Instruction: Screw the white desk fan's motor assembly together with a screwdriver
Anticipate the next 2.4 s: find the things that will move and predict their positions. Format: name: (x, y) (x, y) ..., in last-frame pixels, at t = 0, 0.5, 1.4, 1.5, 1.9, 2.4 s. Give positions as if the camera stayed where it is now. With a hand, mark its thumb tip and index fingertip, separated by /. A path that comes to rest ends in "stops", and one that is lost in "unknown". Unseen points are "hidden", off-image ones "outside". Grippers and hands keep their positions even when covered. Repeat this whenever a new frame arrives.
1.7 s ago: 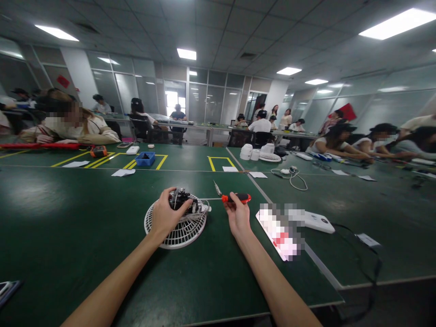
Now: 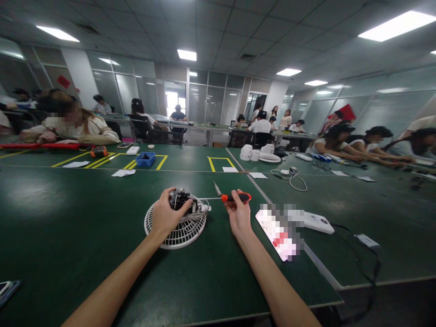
right hand: (232, 190)/(238, 193) (229, 192)/(239, 192) (228, 194)/(236, 194) (228, 196)/(236, 195) (228, 192)/(234, 197) (229, 189)/(232, 200)

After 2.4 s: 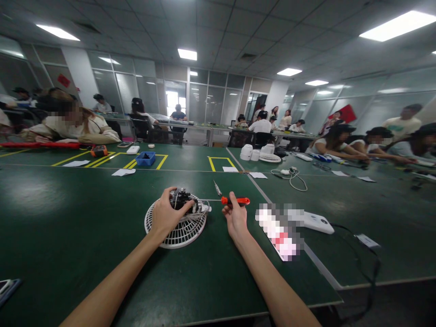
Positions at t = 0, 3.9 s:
orange and black screwdriver: (231, 201) (220, 210)
left hand: (192, 200)/(176, 189) (106, 193)/(104, 201)
right hand: (229, 189)/(232, 199) (219, 213)/(219, 203)

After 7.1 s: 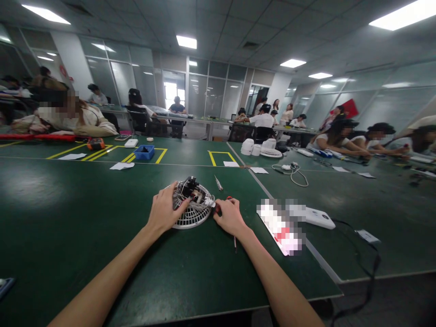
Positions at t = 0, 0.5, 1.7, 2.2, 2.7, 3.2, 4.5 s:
orange and black screwdriver: (232, 222) (232, 222) (232, 222) (232, 222) (229, 210) (223, 198) (232, 195)
left hand: (187, 199)/(177, 182) (184, 200)/(179, 182) (198, 211)/(203, 207) (196, 210)/(198, 208) (195, 208)/(195, 209) (192, 206)/(195, 205) (190, 203)/(191, 201)
right hand: (216, 213)/(214, 212) (218, 213)/(213, 209) (203, 211)/(208, 203) (219, 198)/(220, 198) (224, 210)/(230, 198) (220, 194)/(229, 187) (229, 188)/(239, 192)

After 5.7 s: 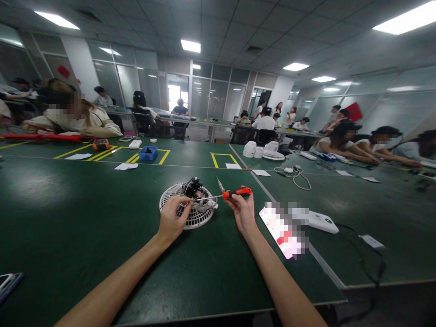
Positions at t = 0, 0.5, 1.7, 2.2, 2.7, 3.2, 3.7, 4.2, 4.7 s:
white fan grille with motor assembly: (188, 203) (188, 203) (188, 208) (186, 211) stops
orange and black screwdriver: (233, 193) (235, 195) (243, 196) (242, 196) stops
left hand: (190, 203)/(190, 201) (193, 204)/(193, 203) (195, 194)/(187, 183) (196, 195)/(186, 185) stops
right hand: (232, 195)/(242, 188) (232, 191)/(242, 193) (241, 187)/(248, 194) (240, 187)/(246, 194) (240, 188)/(245, 194) (240, 189)/(244, 196) (240, 189)/(245, 197) (240, 191)/(243, 197) (241, 193)/(242, 196)

